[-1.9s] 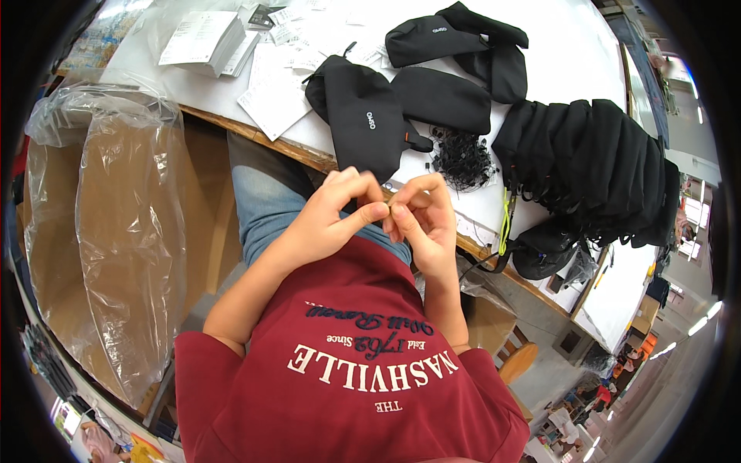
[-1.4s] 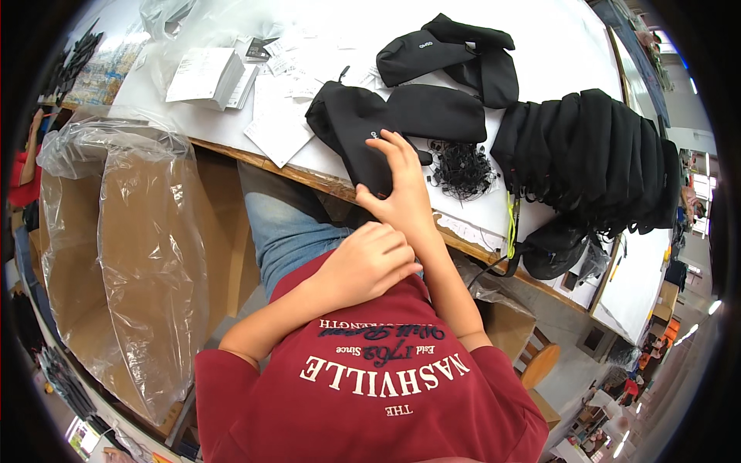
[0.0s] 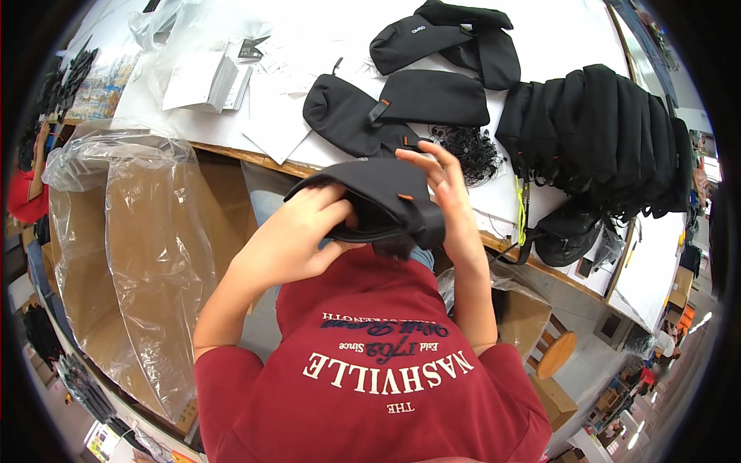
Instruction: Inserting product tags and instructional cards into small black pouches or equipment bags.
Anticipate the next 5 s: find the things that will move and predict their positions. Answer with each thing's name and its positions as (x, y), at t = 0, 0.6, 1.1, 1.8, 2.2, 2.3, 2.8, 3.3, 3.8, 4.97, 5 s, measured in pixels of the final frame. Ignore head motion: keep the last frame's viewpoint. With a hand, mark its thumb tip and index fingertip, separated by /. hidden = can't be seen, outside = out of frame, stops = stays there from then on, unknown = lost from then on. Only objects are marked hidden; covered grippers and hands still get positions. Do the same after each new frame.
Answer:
black zip pouch with orange tab: (373, 199) (351, 176) (333, 245) (340, 231) (372, 210) (377, 217) (365, 219) (388, 172) (324, 141) (352, 156) (351, 157)
dark gray hang tag card: hidden (395, 205) (471, 162) (438, 148) (378, 193) hidden hidden hidden hidden hidden hidden
left hand: (341, 243)/(344, 222) (348, 197)/(340, 170) (325, 256)/(335, 244) (318, 238)/(312, 228) (362, 222)/(366, 212) (363, 225)/(369, 217) (295, 86)/(300, 80) (382, 149)/(383, 130) (323, 146)/(326, 125) (330, 136)/(343, 130) (332, 134)/(348, 129)
right hand: (430, 188)/(420, 147) (385, 214)/(385, 188) (486, 157)/(469, 158) (452, 136)/(440, 133) (383, 203)/(400, 202) (386, 214)/(392, 205) (393, 247)/(407, 233) (415, 206)/(425, 192) (439, 191)/(437, 193) (384, 240)/(385, 200) (384, 241)/(382, 193)

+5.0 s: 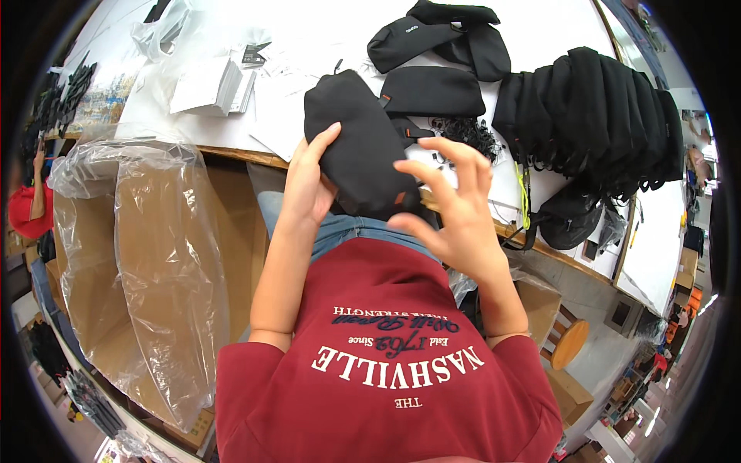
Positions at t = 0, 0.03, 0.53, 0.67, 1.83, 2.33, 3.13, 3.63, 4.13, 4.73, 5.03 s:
black zip pouch with orange tab: (361, 145) (361, 145) (391, 191) (397, 200) (664, 112) (654, 92) stops
gray and white hang tag card: hidden hidden hidden hidden hidden (271, 105) (253, 126) (367, 153) (311, 157) (358, 174) (366, 179)
black string tag fastener: hidden hidden hidden hidden hidden hidden (498, 95) (406, 145) (449, 163) (386, 173) (392, 168)
left hand: (338, 128)/(350, 124) (341, 126)/(355, 122) (339, 201)/(341, 159) (329, 233)/(342, 182) (354, 185)/(365, 185) (290, 135)/(261, 107) (237, 116)/(233, 120) (389, 155)/(394, 136) (344, 157)/(347, 139) (374, 177)/(374, 155) (384, 177)/(386, 165)
right hand: (397, 224)/(397, 183) (397, 225)/(393, 176) (442, 220)/(448, 182) (452, 241)/(452, 207) (647, 138)/(654, 121) (451, 155)/(458, 147) (497, 103)/(507, 104) (410, 156)/(420, 147) (445, 169)/(453, 156) (386, 182)/(387, 181) (397, 177)/(399, 173)

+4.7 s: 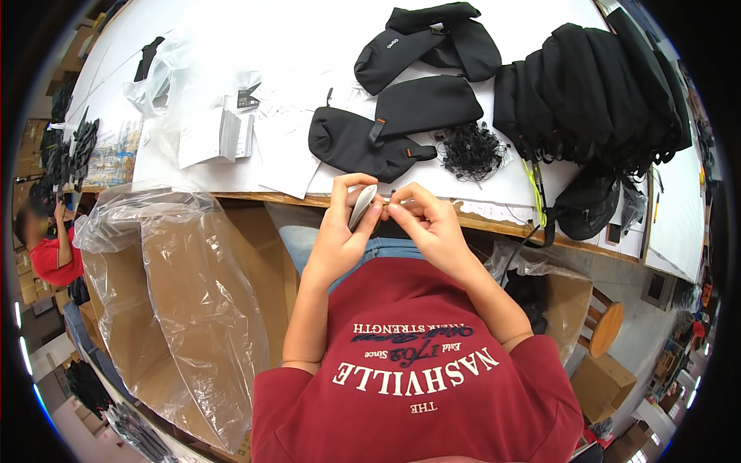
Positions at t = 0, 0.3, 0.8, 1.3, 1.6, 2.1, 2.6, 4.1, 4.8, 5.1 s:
black zip pouch with wrist loop: (427, 104) (427, 104) (427, 104) (427, 104) (427, 104) (428, 104) (411, 134) (403, 141) stops
gray and white hang tag card: (362, 206) (370, 211) (370, 214) (385, 213) (375, 243) (412, 184) hidden (423, 186) stops
black string tag fastener: (389, 200) (393, 195) (394, 198) (402, 200) (390, 221) (413, 197) (419, 181) (415, 209) stops
left hand: (378, 206)/(374, 185) (387, 206)/(387, 193) (387, 206)/(383, 196) (381, 214)/(386, 202) (384, 219)/(384, 219) (381, 152)/(373, 146) (410, 182)/(407, 173) (406, 210)/(404, 209) (410, 213)/(405, 212) (412, 212)/(410, 211)
right hand: (390, 209)/(392, 207) (399, 202)/(401, 198) (400, 206)/(403, 199) (406, 206)/(409, 196) (400, 226)/(400, 218) (412, 205)/(414, 205) (424, 189)/(424, 189) (424, 214)/(431, 196) (422, 214)/(431, 198) (422, 212)/(435, 202)

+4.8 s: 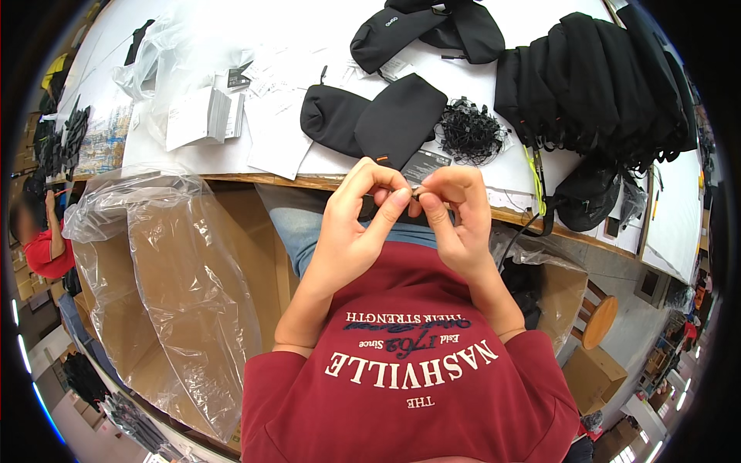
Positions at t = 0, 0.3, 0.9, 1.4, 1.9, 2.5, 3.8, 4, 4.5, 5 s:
black zip pouch with wrist loop: (399, 120) (399, 120) (399, 120) (407, 136) (413, 178) (406, 200) (381, 205) (379, 205) (376, 221) (370, 239)
gray and white hang tag card: (425, 169) (423, 172) (427, 167) (443, 232) hidden hidden hidden hidden hidden hidden
black string tag fastener: (415, 191) (417, 191) (413, 199) (433, 251) hidden hidden hidden hidden hidden hidden
left hand: (406, 196)/(401, 195) (408, 195)/(406, 193) (414, 202)/(406, 188) (426, 248)/(423, 246) (386, 187)/(415, 166) (388, 211)/(402, 194) (370, 223)/(387, 208) (368, 225)/(385, 209) (358, 238)/(364, 228) (366, 260)/(361, 244)
right hand: (418, 198)/(429, 181) (419, 195)/(433, 185) (416, 201)/(420, 185) (439, 162)/(433, 166) (433, 195)/(443, 194) (433, 203)/(439, 201) (408, 223)/(414, 217) (406, 224)/(414, 219) (390, 202)/(391, 196) (417, 83)/(427, 70)

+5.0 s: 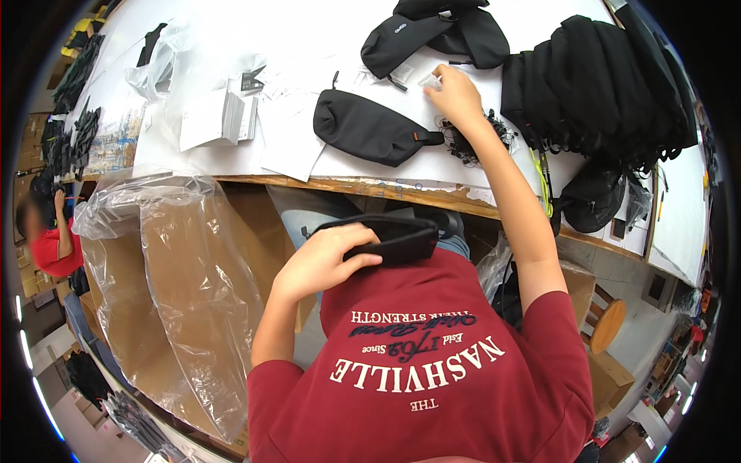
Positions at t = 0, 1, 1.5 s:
black zip pouch with wrist loop: (380, 240) (373, 195) (331, 199)
left hand: (375, 261)/(370, 246) (357, 231)/(365, 209) (320, 209)/(316, 197)
right hand: (422, 89)/(432, 76) (409, 222)/(410, 176) (459, 218)/(470, 165)

